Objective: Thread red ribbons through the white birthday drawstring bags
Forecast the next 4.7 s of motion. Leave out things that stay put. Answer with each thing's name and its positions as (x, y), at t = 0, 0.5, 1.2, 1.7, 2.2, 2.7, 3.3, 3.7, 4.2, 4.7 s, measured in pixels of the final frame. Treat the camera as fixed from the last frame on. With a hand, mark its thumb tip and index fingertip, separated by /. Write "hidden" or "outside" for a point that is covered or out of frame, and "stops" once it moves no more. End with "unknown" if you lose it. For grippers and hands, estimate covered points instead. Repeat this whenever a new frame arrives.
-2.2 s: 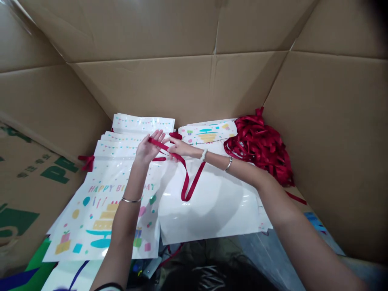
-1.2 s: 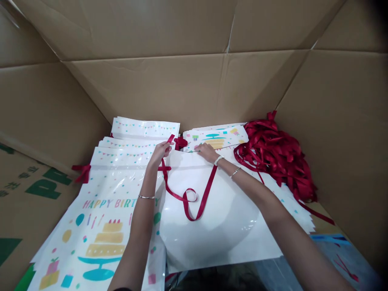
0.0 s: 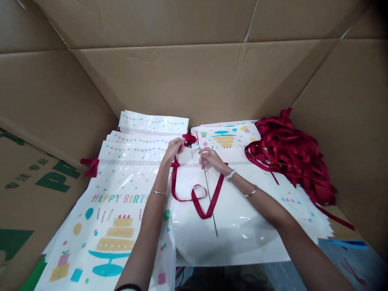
red satin ribbon: (195, 199) (194, 198) (194, 198) (194, 198) (194, 197) (193, 197) (193, 196) (193, 197) (194, 200) (208, 199)
thin metal threading rod: (209, 156) (211, 192) (212, 193) (215, 191) (217, 189) (219, 186) (221, 187) (227, 188) (242, 189) (267, 183)
left hand: (186, 137)/(186, 144) (189, 140)/(189, 147) (189, 140)/(188, 148) (187, 138)/(187, 148) (188, 139)/(187, 147) (186, 137)/(187, 139) (192, 135)/(194, 138) (195, 138)/(195, 140) (197, 135)/(201, 138) (182, 172)/(175, 178)
right hand: (199, 154)/(200, 154) (198, 157)/(197, 157) (196, 160)/(196, 160) (197, 159)/(195, 159) (197, 160)/(194, 159) (199, 158)/(194, 158) (200, 155)/(197, 155) (193, 145)/(196, 144) (198, 137)/(203, 143) (227, 171)/(228, 171)

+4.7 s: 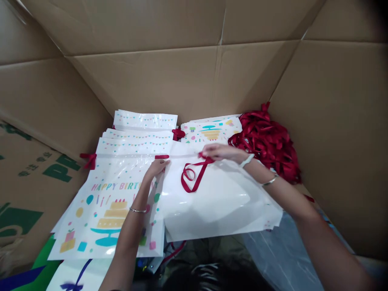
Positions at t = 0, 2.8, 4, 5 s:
red satin ribbon: (187, 179) (217, 154) (218, 157) (253, 170)
white birthday drawstring bag: (212, 192) (165, 181) (163, 182) (162, 177)
left hand: (170, 162)/(164, 168) (200, 162)/(207, 158) stops
right hand: (202, 155)/(204, 157) (209, 163)/(210, 157) (212, 156)/(220, 161) (288, 162)/(284, 163)

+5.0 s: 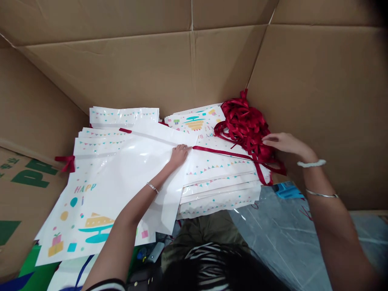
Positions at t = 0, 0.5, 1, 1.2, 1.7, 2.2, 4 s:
red satin ribbon: (233, 154) (221, 151) (228, 154) (231, 156) (234, 156) stops
white birthday drawstring bag: (149, 171) (148, 171) (147, 172) (147, 172) (147, 172) (147, 172) (161, 178)
thin metal threading rod: hidden (218, 152) (223, 153) (224, 154) (229, 156) (234, 158) hidden
left hand: (186, 151)/(191, 148) (186, 151)/(191, 148) (185, 151)/(191, 148) (185, 151)/(191, 148) (185, 151)/(191, 148) (185, 151)/(191, 148) (194, 153)/(199, 148)
right hand: (261, 143)/(260, 144) (225, 154)/(228, 154) unknown

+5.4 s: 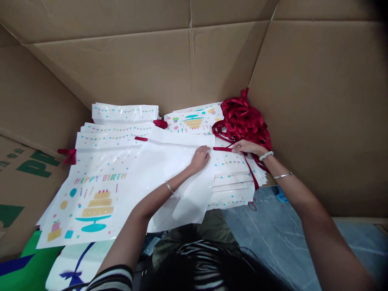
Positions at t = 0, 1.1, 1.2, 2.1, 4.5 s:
red satin ribbon: (229, 150) (237, 154) (238, 154) (158, 144) (114, 132)
white birthday drawstring bag: (174, 178) (192, 179) (195, 179) (200, 178) (142, 152)
left hand: (206, 154)/(211, 150) (209, 155)/(207, 146) (212, 155)/(210, 146) (162, 147)/(160, 153) (200, 174)/(194, 170)

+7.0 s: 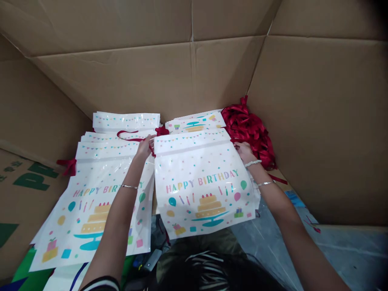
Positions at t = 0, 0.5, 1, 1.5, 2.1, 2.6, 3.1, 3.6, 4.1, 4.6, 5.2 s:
red satin ribbon: (126, 137) (124, 150) (123, 162) (125, 161) (227, 123) (231, 120) (236, 118) (242, 114) (218, 145) stops
white birthday drawstring bag: (203, 182) (203, 182) (203, 183) (197, 182) (191, 180) (181, 184) (179, 185) (175, 188) (172, 190) stops
thin metal threading rod: hidden hidden hidden hidden (236, 118) (236, 114) (237, 109) (238, 104) (254, 108) hidden hidden
left hand: (152, 134)/(153, 137) (138, 161)/(135, 168) (161, 158)/(159, 159) (157, 157)/(153, 157) (149, 158)/(144, 157) (142, 159)/(137, 158) (139, 158)/(136, 158) (137, 157)/(138, 159) (132, 155)/(133, 157) (180, 141)/(181, 140) (196, 142)/(191, 142)

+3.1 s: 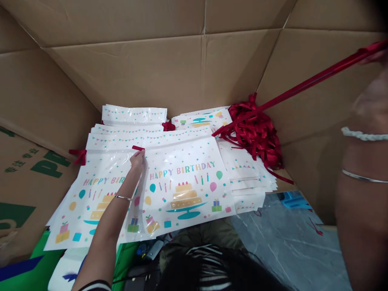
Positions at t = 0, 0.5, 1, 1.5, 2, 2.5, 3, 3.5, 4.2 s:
red satin ribbon: (245, 114) (252, 111) (227, 141) (226, 147) (226, 144) (218, 151) (219, 151) (223, 155) (230, 137)
white birthday drawstring bag: (183, 179) (180, 183) (176, 184) stops
thin metal threading rod: (247, 106) (249, 100) (266, 103) hidden hidden hidden hidden hidden hidden
left hand: (145, 151)/(142, 151) (144, 151)/(144, 153) (139, 148)/(140, 150) (188, 136)/(188, 135) (203, 138)/(198, 138) (203, 140)/(198, 138) (200, 138)/(197, 138) (200, 138)/(196, 136) (212, 142)/(213, 142)

